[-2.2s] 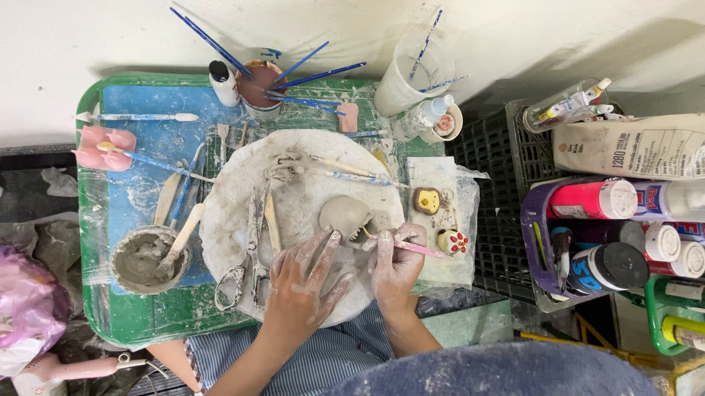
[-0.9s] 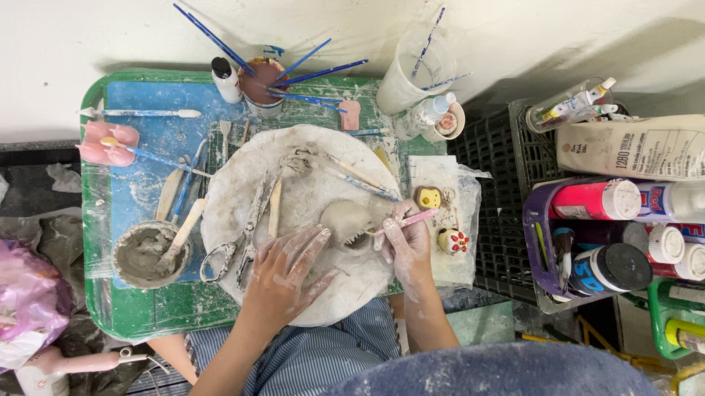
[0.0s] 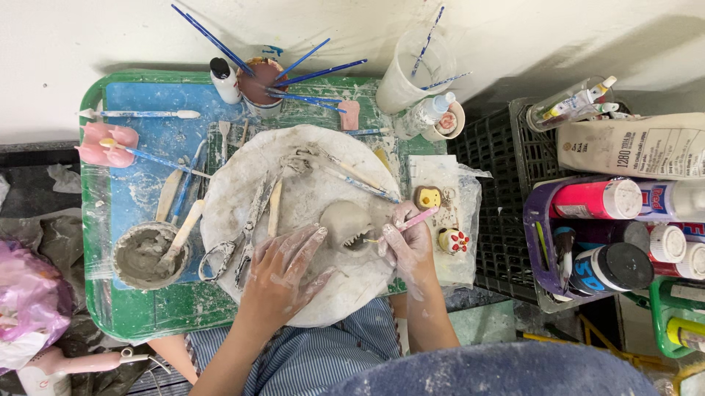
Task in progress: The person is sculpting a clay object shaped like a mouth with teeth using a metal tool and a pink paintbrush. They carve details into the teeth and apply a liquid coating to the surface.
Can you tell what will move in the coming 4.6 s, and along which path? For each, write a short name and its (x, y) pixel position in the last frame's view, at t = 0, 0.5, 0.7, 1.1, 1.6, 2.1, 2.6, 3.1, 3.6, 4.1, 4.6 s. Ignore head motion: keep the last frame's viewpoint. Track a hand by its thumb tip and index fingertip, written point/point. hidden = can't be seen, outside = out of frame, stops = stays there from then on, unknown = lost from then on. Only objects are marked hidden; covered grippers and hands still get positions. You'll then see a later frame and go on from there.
pink-handled paintbrush: (408, 224) (397, 261) (425, 250) (412, 233) (398, 229) (394, 237) (376, 237) (429, 252) (411, 278) (412, 277) (390, 284)
left hand: (327, 274)/(317, 232) (333, 292)/(341, 284) (302, 248)/(305, 228) (318, 236)/(323, 198) (335, 258)/(338, 212) (338, 254)/(335, 213) (338, 256)/(337, 215) (338, 262)/(334, 215) (345, 266)/(332, 223) (348, 265)/(332, 224) (345, 272)/(338, 232)
right hand: (387, 226)/(397, 225) (377, 264)/(385, 261) (409, 249)/(410, 243) (364, 241)/(376, 218) (368, 235)/(361, 219) (363, 240)/(384, 211) (356, 234)/(368, 218) (420, 239)/(416, 236) (394, 270)/(395, 263) (387, 265)/(403, 261) (368, 267)/(385, 269)

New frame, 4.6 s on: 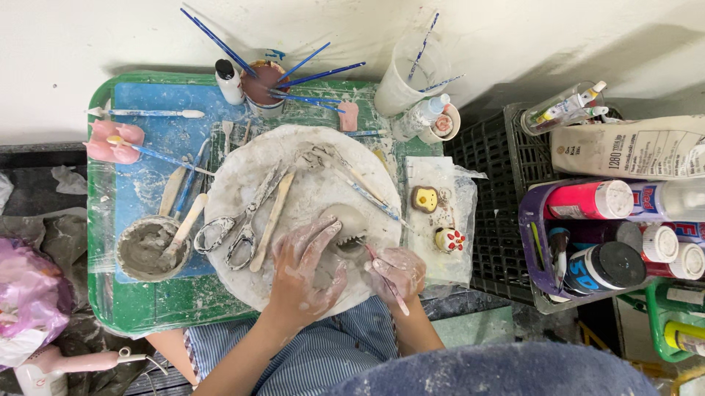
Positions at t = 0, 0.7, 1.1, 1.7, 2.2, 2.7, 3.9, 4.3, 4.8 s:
pink-handled paintbrush: (387, 280) (389, 274) (385, 280) (382, 283) (384, 286) (404, 286) (407, 232) stops
left hand: (342, 268)/(334, 227) (339, 266)/(333, 227) (339, 265)/(333, 226) (340, 266)/(334, 226) (341, 266)/(335, 226) (335, 292)/(342, 281) (338, 265)/(327, 223) stops
right hand: (364, 264)/(381, 266) (366, 259)/(381, 259) (369, 262)/(377, 262) (364, 270)/(374, 264) (366, 272)/(376, 267) (376, 282)/(385, 280) (393, 224)/(397, 224) stops

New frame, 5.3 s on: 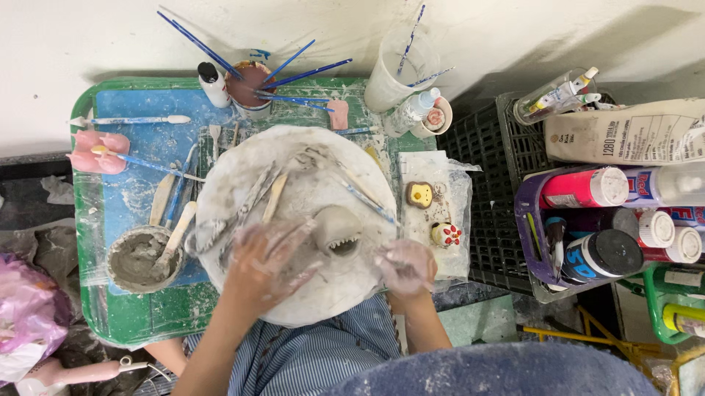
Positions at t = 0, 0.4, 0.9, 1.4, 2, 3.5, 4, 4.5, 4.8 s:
pink-handled paintbrush: (405, 268) (382, 281) (382, 279) (384, 280) (397, 293) (396, 239) (417, 233) (399, 203) (398, 205)
gray clay mouth sculpture with teeth: (337, 230) (336, 231) (338, 231) (338, 231) (338, 231) (339, 230) (341, 221) (336, 207) (337, 208)
left hand: (320, 271)/(309, 225) (321, 270)/(303, 226) (326, 273)/(313, 228) (330, 275)/(318, 229) (329, 301)/(342, 287) (344, 272)/(327, 225) (330, 271)/(313, 218) (343, 276)/(325, 221) (343, 277)/(325, 224)
right hand: (380, 251)/(394, 249) (361, 265)/(373, 267) (368, 267)/(369, 264) (367, 270)/(373, 265) (370, 287)/(381, 285) (387, 232)/(385, 231) (402, 220)/(398, 226) (387, 193)/(389, 194) (387, 195)/(390, 199)

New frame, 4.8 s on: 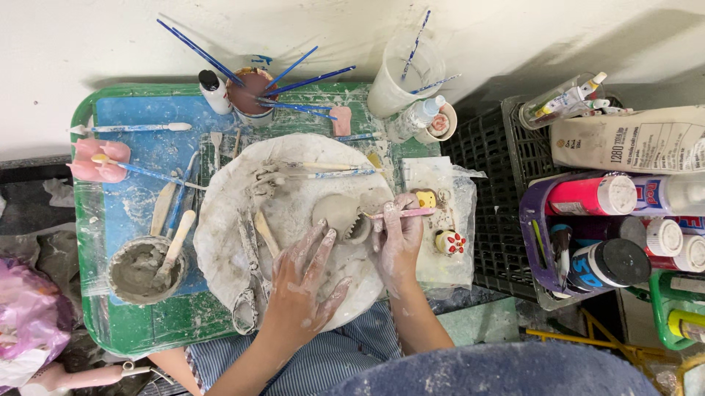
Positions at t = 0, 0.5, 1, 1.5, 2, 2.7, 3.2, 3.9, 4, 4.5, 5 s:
pink-handled paintbrush: (401, 215) (401, 214) (400, 214) (401, 213) (403, 218) (394, 291) (393, 296) (387, 294) (387, 295) (389, 291) (406, 305)
gray clay mouth sculpture with teeth: (339, 218) (339, 218) (340, 219) (341, 219) (342, 220) (337, 244) stops
left hand: (345, 287)/(328, 234) (346, 288)/(330, 235) (345, 288)/(330, 236) (345, 288)/(330, 236) (342, 286)/(330, 237) (340, 284)/(317, 231) (343, 287)/(324, 233) (344, 287)/(324, 233) (344, 287)/(324, 233) (344, 288)/(325, 233) (340, 309)/(345, 296)
right hand: (389, 204)/(393, 208) (388, 206)/(391, 208) (389, 205)/(390, 207) (390, 205)/(390, 205) (390, 209)/(393, 212) (373, 280)/(384, 275) (375, 279)/(384, 277) (371, 275)/(379, 274) (371, 274)/(379, 273) (377, 271)/(380, 271) (381, 300)/(384, 296)

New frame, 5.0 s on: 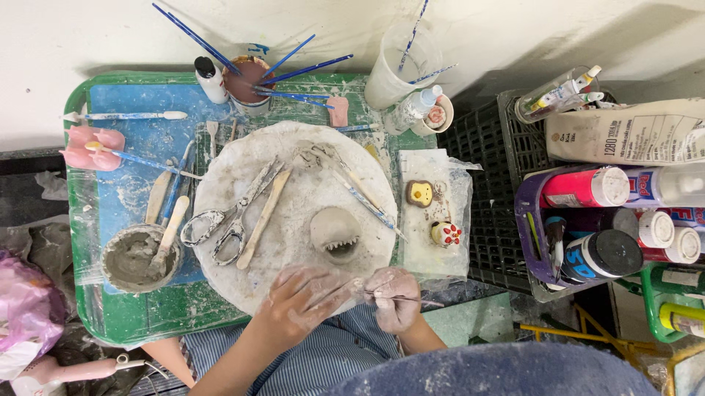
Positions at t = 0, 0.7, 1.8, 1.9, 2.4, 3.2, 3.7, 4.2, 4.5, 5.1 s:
pink-handled paintbrush: (403, 298) (407, 275) (398, 221) (399, 220) (400, 222) (403, 225) (418, 236) (397, 252) (394, 254) (406, 252)
gray clay mouth sculpture with teeth: (335, 233) (335, 233) (339, 217) (339, 216) (340, 215) (340, 215) (340, 218) (336, 231) stops
left hand: (337, 302)/(342, 288) (332, 265)/(318, 215) (347, 269)/(320, 217) (347, 268)/(320, 216) (347, 267)/(321, 215) (348, 267)/(323, 214) (345, 270)/(323, 215) (321, 289)/(300, 233) (320, 289)/(295, 235) (310, 282)/(288, 232)
right hand: (378, 293)/(382, 289) (391, 264)/(395, 256) (394, 210)/(393, 213) (393, 211)/(392, 213) (391, 212)/(391, 215) (391, 213)/(392, 218) (409, 227)/(411, 227) (367, 249)/(383, 248) (363, 245)/(379, 244) (381, 234)/(395, 232)

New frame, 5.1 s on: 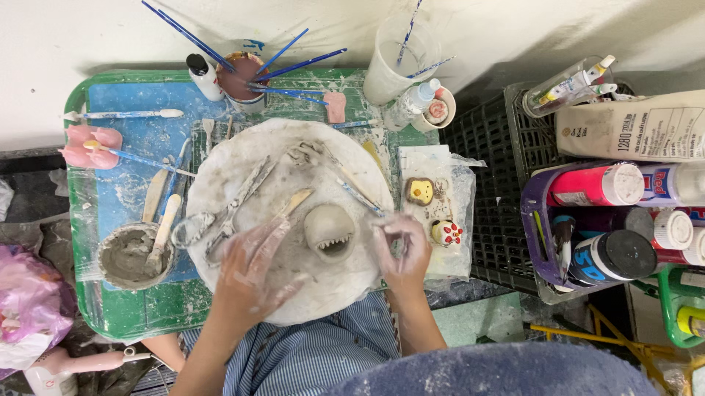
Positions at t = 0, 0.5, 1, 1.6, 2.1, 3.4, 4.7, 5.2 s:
pink-handled paintbrush: (401, 249) (397, 261) (380, 289) (366, 302) stops
gray clay mouth sculpture with teeth: (328, 231) (322, 236) (309, 252) (312, 251) stops
left hand: (304, 278)/(280, 227) (323, 283)/(311, 267) (318, 278)/(311, 265) (326, 282)/(315, 264) (327, 285)/(317, 263) (326, 280)/(316, 263) stops
right hand: (376, 230)/(390, 228) (384, 244)/(379, 228) (366, 275)/(370, 255) (348, 285)/(361, 284) (342, 281)/(353, 279) (344, 282)/(354, 282) (342, 283)/(354, 281) (340, 279)/(352, 276)

